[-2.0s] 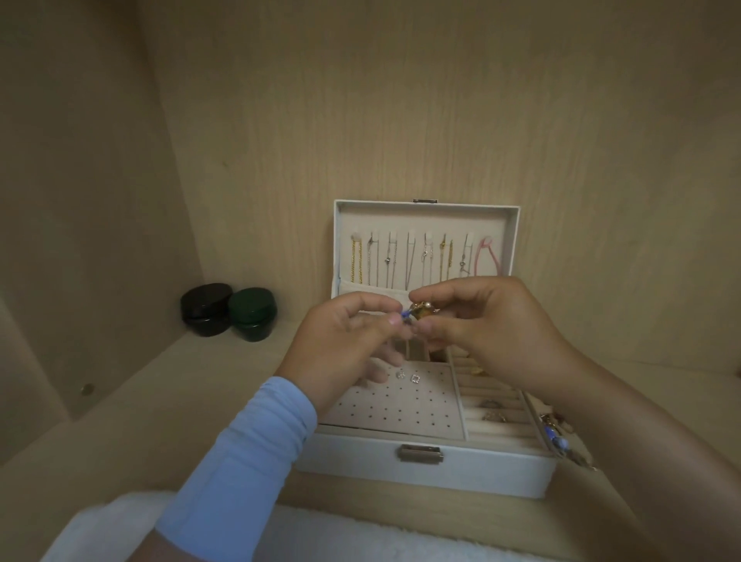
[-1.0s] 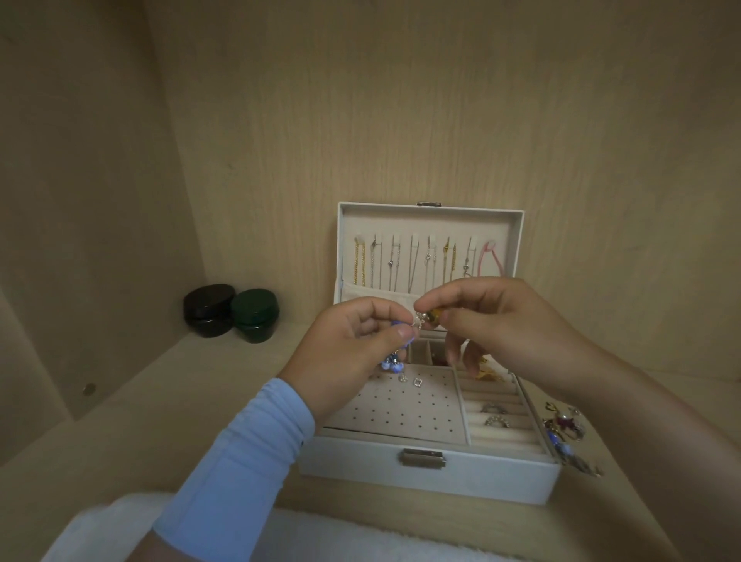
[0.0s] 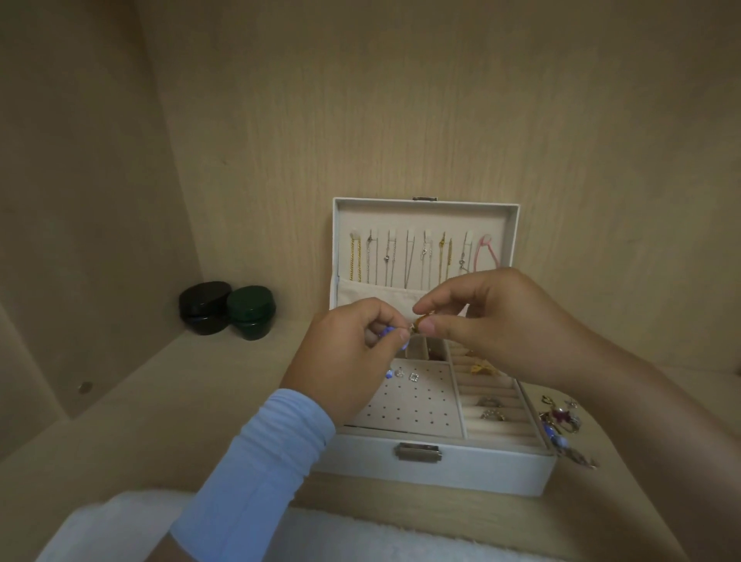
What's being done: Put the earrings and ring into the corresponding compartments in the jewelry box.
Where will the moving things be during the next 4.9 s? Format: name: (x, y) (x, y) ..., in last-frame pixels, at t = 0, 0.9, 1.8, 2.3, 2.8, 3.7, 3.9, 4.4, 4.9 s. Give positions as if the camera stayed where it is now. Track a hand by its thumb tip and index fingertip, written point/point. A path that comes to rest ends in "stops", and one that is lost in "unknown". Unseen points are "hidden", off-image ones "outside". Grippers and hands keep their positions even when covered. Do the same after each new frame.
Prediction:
blue flower dangle earring: (391, 348) (407, 349) (412, 346) (416, 342) (399, 353) (423, 325) (418, 340) (422, 359) (397, 337)
amber bead earring: (421, 323) hidden (432, 317) (440, 298) (451, 324) (436, 294) (438, 293) (449, 274) (445, 284)
left hand: (401, 331)/(407, 335) (408, 323)/(416, 324) (406, 316)/(412, 315) (409, 309)/(422, 314) (423, 321)/(433, 324) (406, 307)/(417, 306) (409, 309)/(424, 312) (409, 329)/(428, 325) (382, 305)/(405, 322)
right hand: (421, 323)/(416, 315) (418, 351)/(422, 335) (406, 336)/(412, 319) (424, 320)/(416, 310) (429, 343)/(428, 333) (434, 303)/(419, 299) (442, 299)/(422, 278) (447, 290)/(429, 263) (463, 297)/(434, 308)

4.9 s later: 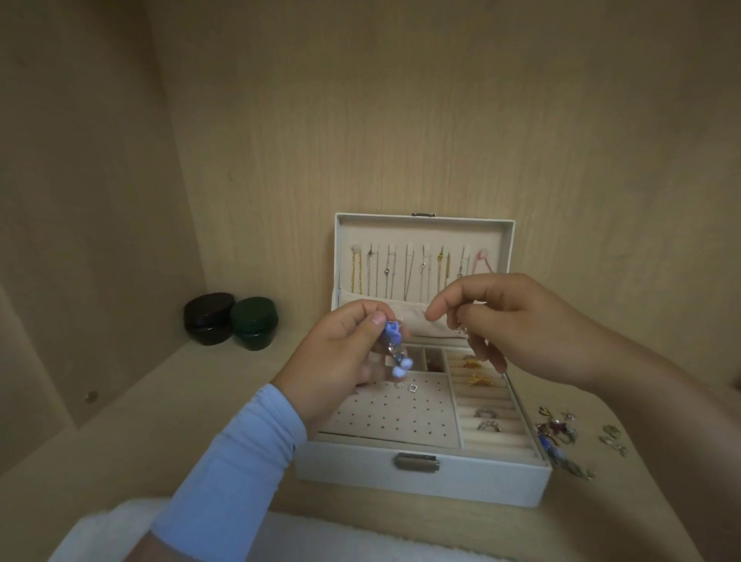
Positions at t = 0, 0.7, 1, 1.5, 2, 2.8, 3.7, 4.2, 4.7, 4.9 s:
blue flower dangle earring: (396, 349) (400, 414) (400, 414) (400, 414) (400, 414) (417, 411) (416, 334) (413, 355) (422, 359) (419, 363)
amber bead earring: (442, 298) (437, 310) (424, 311) (436, 338) (437, 358) stops
left hand: (382, 318)/(404, 334) (422, 348)/(420, 323) (428, 341)/(424, 322) (429, 347)/(436, 340) (440, 348)/(442, 344) (424, 409)/(420, 393) (416, 315)/(422, 322) (411, 340)/(425, 347) (418, 358)/(420, 362) (403, 335)/(414, 342)
right hand: (459, 310)/(431, 321) (433, 315)/(425, 294) (423, 317)/(419, 302) (437, 337)/(439, 325) (438, 355)/(445, 346) (437, 350)/(435, 358) (422, 327)/(427, 325) (420, 343)/(414, 343) (432, 348)/(413, 354) (432, 345)/(415, 351)

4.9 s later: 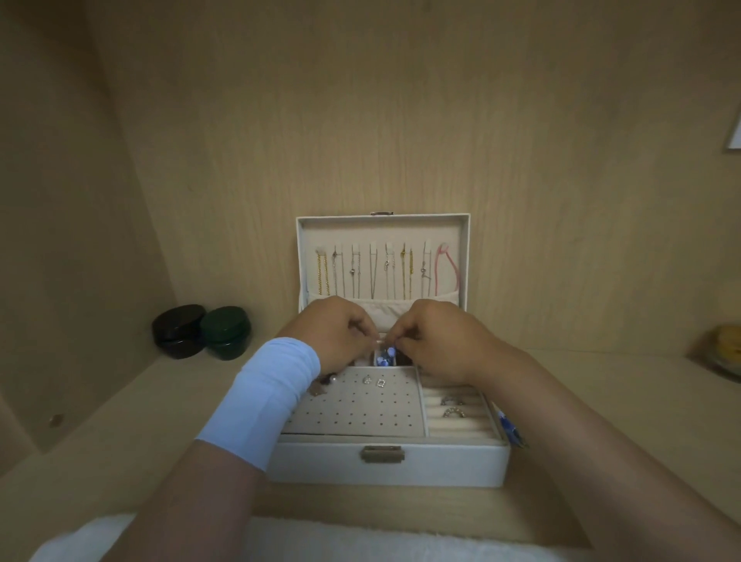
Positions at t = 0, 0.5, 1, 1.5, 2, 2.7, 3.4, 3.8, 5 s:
blue flower dangle earring: (509, 429) (509, 429) (515, 429) (508, 416) (531, 355) (406, 316) (358, 348) (364, 358) (375, 354)
left hand: (370, 333)/(381, 338) (402, 333)/(407, 332) (504, 373)/(515, 360) (497, 368)/(509, 361) (535, 362)/(519, 337) (408, 325)/(404, 309) (350, 340)/(364, 344) (350, 345)/(366, 345) (378, 336)/(387, 328)
right hand: (399, 340)/(383, 348) (449, 320)/(437, 322) (515, 447)/(527, 431) (501, 416)/(503, 417) (523, 335)/(515, 342) (412, 308)/(408, 308) (365, 343)/(363, 343) (367, 341)/(364, 345) (428, 300)/(416, 306)

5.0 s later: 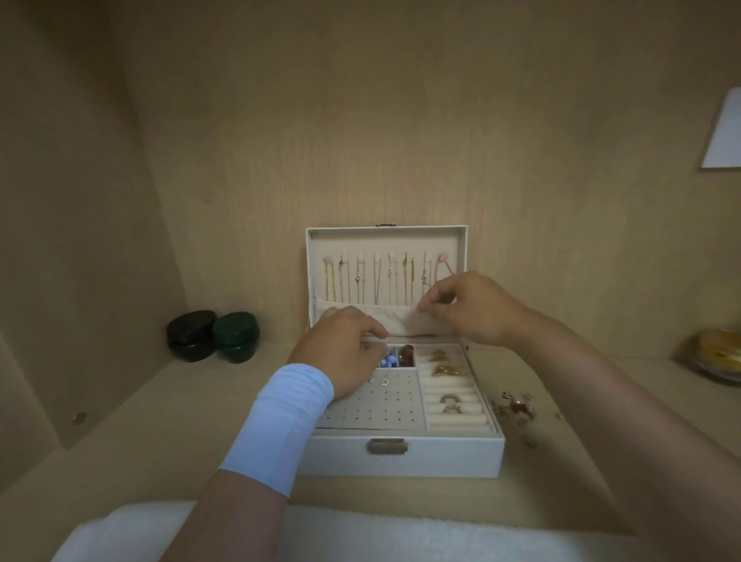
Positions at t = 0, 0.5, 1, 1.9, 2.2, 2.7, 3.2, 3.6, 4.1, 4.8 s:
small red and gold stud earring: hidden hidden hidden (498, 352) (499, 355) (473, 337) (409, 341) (358, 344) (294, 348) (314, 378)
red cherry earring with pearl: (520, 407) (520, 407) (520, 407) (520, 407) (517, 409) (514, 403) (408, 348) (336, 340) (331, 343) (339, 354)
left hand: (382, 339)/(389, 331) (495, 391)/(491, 344) (466, 356)/(469, 332) (501, 354)/(505, 354) (502, 356)/(498, 357) (475, 343)/(487, 332) (365, 335)/(376, 332) (317, 345)/(326, 337) (327, 346)/(339, 333) (333, 374)/(330, 368)
right hand: (428, 305)/(417, 310) (480, 350)/(469, 343) (474, 346)/(465, 340) (514, 363)/(513, 366) (521, 405)/(511, 399) (522, 399)/(517, 405) (411, 345)/(402, 332) (336, 351)/(327, 341) (335, 340)/(328, 358) (346, 353)/(339, 350)

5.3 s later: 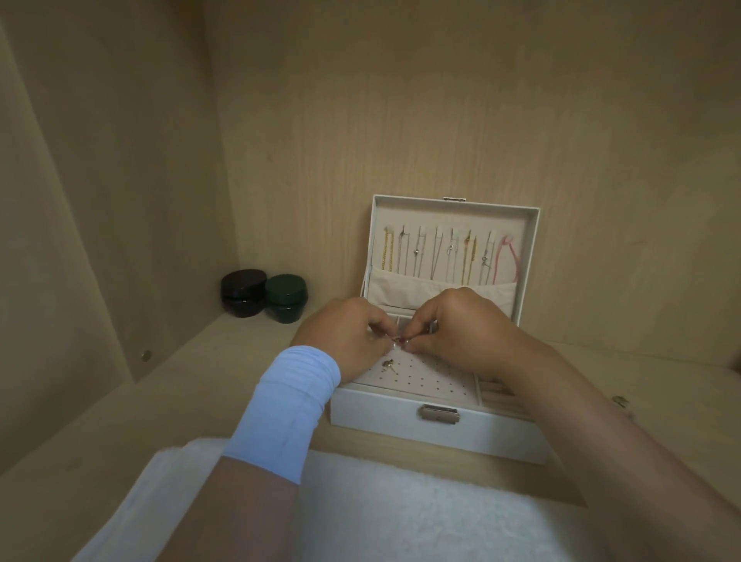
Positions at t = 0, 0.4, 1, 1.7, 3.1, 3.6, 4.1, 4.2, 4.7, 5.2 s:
small red and gold stud earring: (388, 365) (388, 365) (392, 313) (406, 348) hidden (408, 374) stops
silver dangle earring: hidden hidden hidden hidden (609, 410) (608, 407) (612, 380) (597, 364) (553, 351) (430, 310)
silver dangle earring: (585, 429) (585, 429) (585, 429) (585, 429) (585, 429) (585, 429) (585, 429) (585, 429) (573, 429) (520, 323)
left hand: (394, 339)/(401, 333) (382, 321)/(391, 318) (389, 313)/(399, 306) (399, 349)/(405, 345) (475, 343)/(482, 345) (594, 390)/(599, 393) (599, 381)/(602, 370) (587, 369)/(593, 361) (543, 342)/(545, 343) (418, 300)/(427, 295)
right hand: (404, 344)/(399, 341) (405, 340)/(396, 341) (390, 315)/(390, 315) (417, 349)/(420, 349) (582, 354)/(572, 355) (613, 417)/(601, 408) (598, 361)/(599, 377) (597, 365)/(597, 379) (590, 436)/(576, 423) (526, 329)/(522, 321)

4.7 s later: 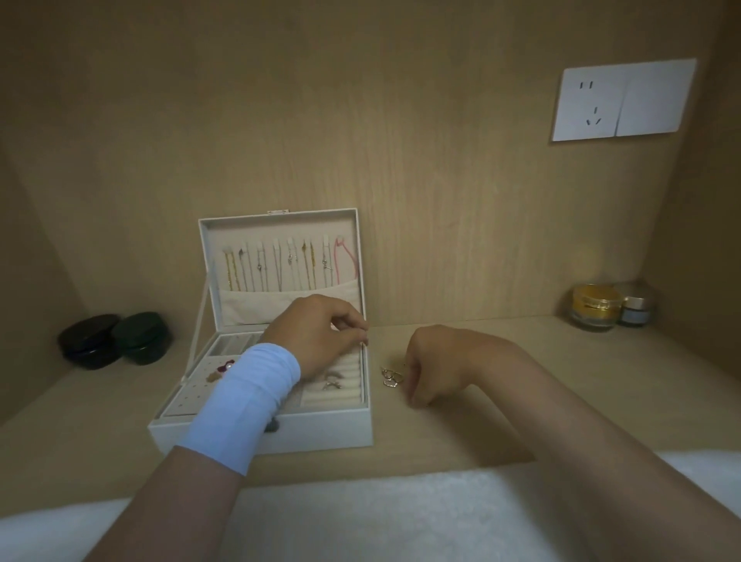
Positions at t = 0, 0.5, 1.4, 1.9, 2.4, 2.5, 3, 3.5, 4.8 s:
silver dangle earring: (365, 340) (253, 325) (225, 336) hidden hidden hidden hidden hidden hidden
silver dangle earring: (412, 403) (337, 319) (251, 330) hidden hidden hidden hidden hidden hidden
small gold earring: hidden (391, 365) (391, 365) (391, 365) (400, 361) (402, 360) (388, 339) (373, 316) (165, 327)
small metal earring: hidden (408, 366) (408, 366) (408, 366) (405, 364) (405, 364) (402, 362) (384, 340) (216, 336)
left hand: (363, 332)/(365, 332) (248, 316)/(256, 310) (218, 330)/(238, 322) (312, 329)/(321, 318) (393, 348)/(401, 351) (402, 347)/(404, 353) (392, 342)/(402, 336) (374, 319)/(376, 312) (176, 331)/(177, 321)
right hand: (416, 407)/(409, 398) (335, 325)/(329, 319) (245, 329)/(247, 338) (374, 315)/(371, 320) (409, 359)/(400, 355) (409, 360)/(403, 356) (404, 365)/(403, 364) (384, 335)/(389, 351) (247, 328)/(246, 332)

